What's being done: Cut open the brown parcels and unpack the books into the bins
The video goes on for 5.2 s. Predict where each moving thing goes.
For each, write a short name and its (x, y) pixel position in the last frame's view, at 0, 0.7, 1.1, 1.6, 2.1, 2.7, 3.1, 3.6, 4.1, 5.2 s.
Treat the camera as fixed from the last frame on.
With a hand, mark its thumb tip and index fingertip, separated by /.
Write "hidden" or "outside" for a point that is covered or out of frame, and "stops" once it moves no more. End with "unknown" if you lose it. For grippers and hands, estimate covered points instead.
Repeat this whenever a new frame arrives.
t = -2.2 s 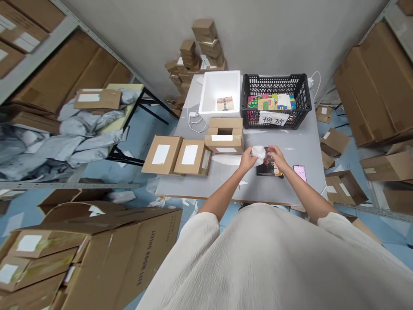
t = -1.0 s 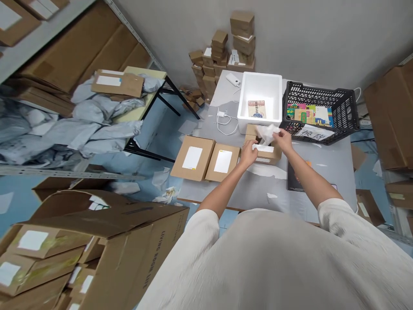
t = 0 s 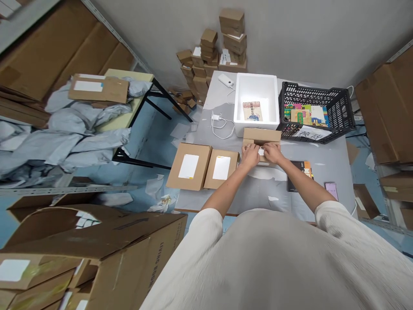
black and orange book: (299, 175) (299, 175) (297, 174) (296, 172) (293, 178) (290, 186) (286, 183) (286, 183) (291, 183) (273, 185)
left hand: (256, 155)/(261, 150) (287, 167)/(295, 163) (292, 182)/(297, 177) (291, 191)/(292, 181) (290, 195)/(292, 187) (281, 181)/(282, 180) (277, 191)/(278, 186) (282, 202)/(281, 194) (291, 199)/(290, 190) (265, 189)/(266, 186)
right hand: (265, 151)/(260, 149) (304, 157)/(299, 155) (310, 178)/(306, 174) (308, 179)/(306, 174) unknown

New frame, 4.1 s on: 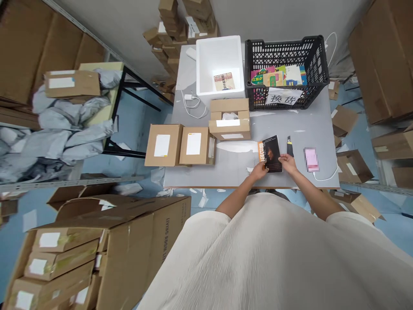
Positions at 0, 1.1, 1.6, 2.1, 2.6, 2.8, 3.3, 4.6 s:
black and orange book: (270, 155) (251, 159) (251, 160) (251, 160) (252, 159) (260, 153) (266, 153) (262, 158)
left hand: (268, 169)/(268, 162) (241, 163)/(243, 160) (244, 169)/(244, 162) (246, 171)/(245, 164) (246, 169)/(246, 164) (255, 164)/(255, 160) (265, 157)/(264, 154) unknown
right hand: (277, 157)/(279, 157) (263, 167)/(261, 164) (261, 166)/(261, 162) (259, 165)/(261, 163) (256, 164)/(258, 162) (262, 158)/(263, 155) (265, 165)/(262, 159) (270, 168)/(271, 161)

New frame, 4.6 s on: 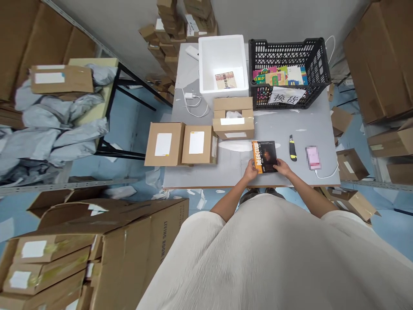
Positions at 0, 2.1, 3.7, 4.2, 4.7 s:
white packing wrap: (233, 115) (233, 115) (233, 115) (235, 115) (248, 117)
open cardboard box: (233, 119) (233, 119) (234, 119) (237, 119) (249, 121)
black and orange book: (265, 157) (272, 77) stops
right hand: (273, 166)/(274, 159) (287, 86)/(289, 81) (251, 123)/(255, 121) (254, 127)/(257, 121) (268, 130)/(270, 123)

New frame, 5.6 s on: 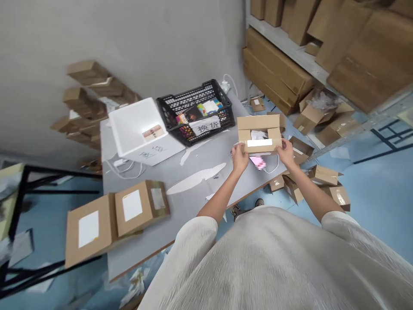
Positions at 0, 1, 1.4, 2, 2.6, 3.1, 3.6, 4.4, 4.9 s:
small brown parcel with white label: (139, 206) (139, 206) (139, 206) (139, 206) (143, 203) (147, 200) (186, 177) (206, 173) (206, 168)
left hand: (245, 153)/(244, 145) (259, 150)/(260, 141) (232, 163)/(232, 154) (163, 200)/(161, 189) (144, 219)/(141, 207) (147, 210)/(137, 203) (188, 189)/(182, 180) (200, 171)/(201, 161) (193, 173)/(192, 163)
right hand: (278, 147)/(279, 140) (282, 149)/(281, 147) (251, 155)/(249, 151) (182, 183)/(181, 180) (157, 207)/(166, 198) (160, 205)/(163, 201) (200, 179)/(200, 178) (224, 184)/(221, 175) (221, 174)/(221, 167)

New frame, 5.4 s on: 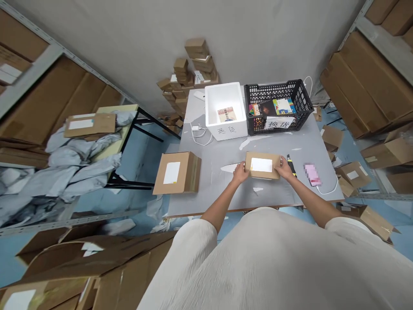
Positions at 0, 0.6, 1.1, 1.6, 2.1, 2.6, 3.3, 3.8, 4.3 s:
left hand: (248, 171)/(246, 161) (247, 160)/(240, 154) (246, 169)/(241, 165) (246, 173)/(244, 169) (246, 172)/(244, 168) (247, 175)/(244, 171) (245, 176)/(243, 175) (248, 177)/(242, 166) (245, 163)/(238, 160)
right hand: (274, 167)/(279, 155) (272, 159)/(278, 152) (276, 165)/(278, 165) (275, 168)/(277, 168) (276, 167)/(276, 165) (275, 171)/(276, 166) (276, 171)/(278, 171) (274, 173)/(278, 161) (276, 163)/(280, 157)

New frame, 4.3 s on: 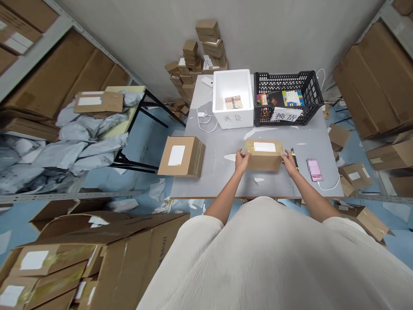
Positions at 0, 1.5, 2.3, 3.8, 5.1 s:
small brown parcel with white label: (264, 155) (263, 153) (253, 149) (243, 153) (262, 156)
left hand: (248, 153)/(241, 150) (254, 156)/(250, 149) (243, 152)/(242, 144) (230, 158)/(230, 150) (257, 165)/(259, 158)
right hand: (279, 155)/(283, 150) (280, 149)/(276, 145) (263, 152)/(263, 148) (257, 159)/(259, 153) (291, 163)/(292, 160)

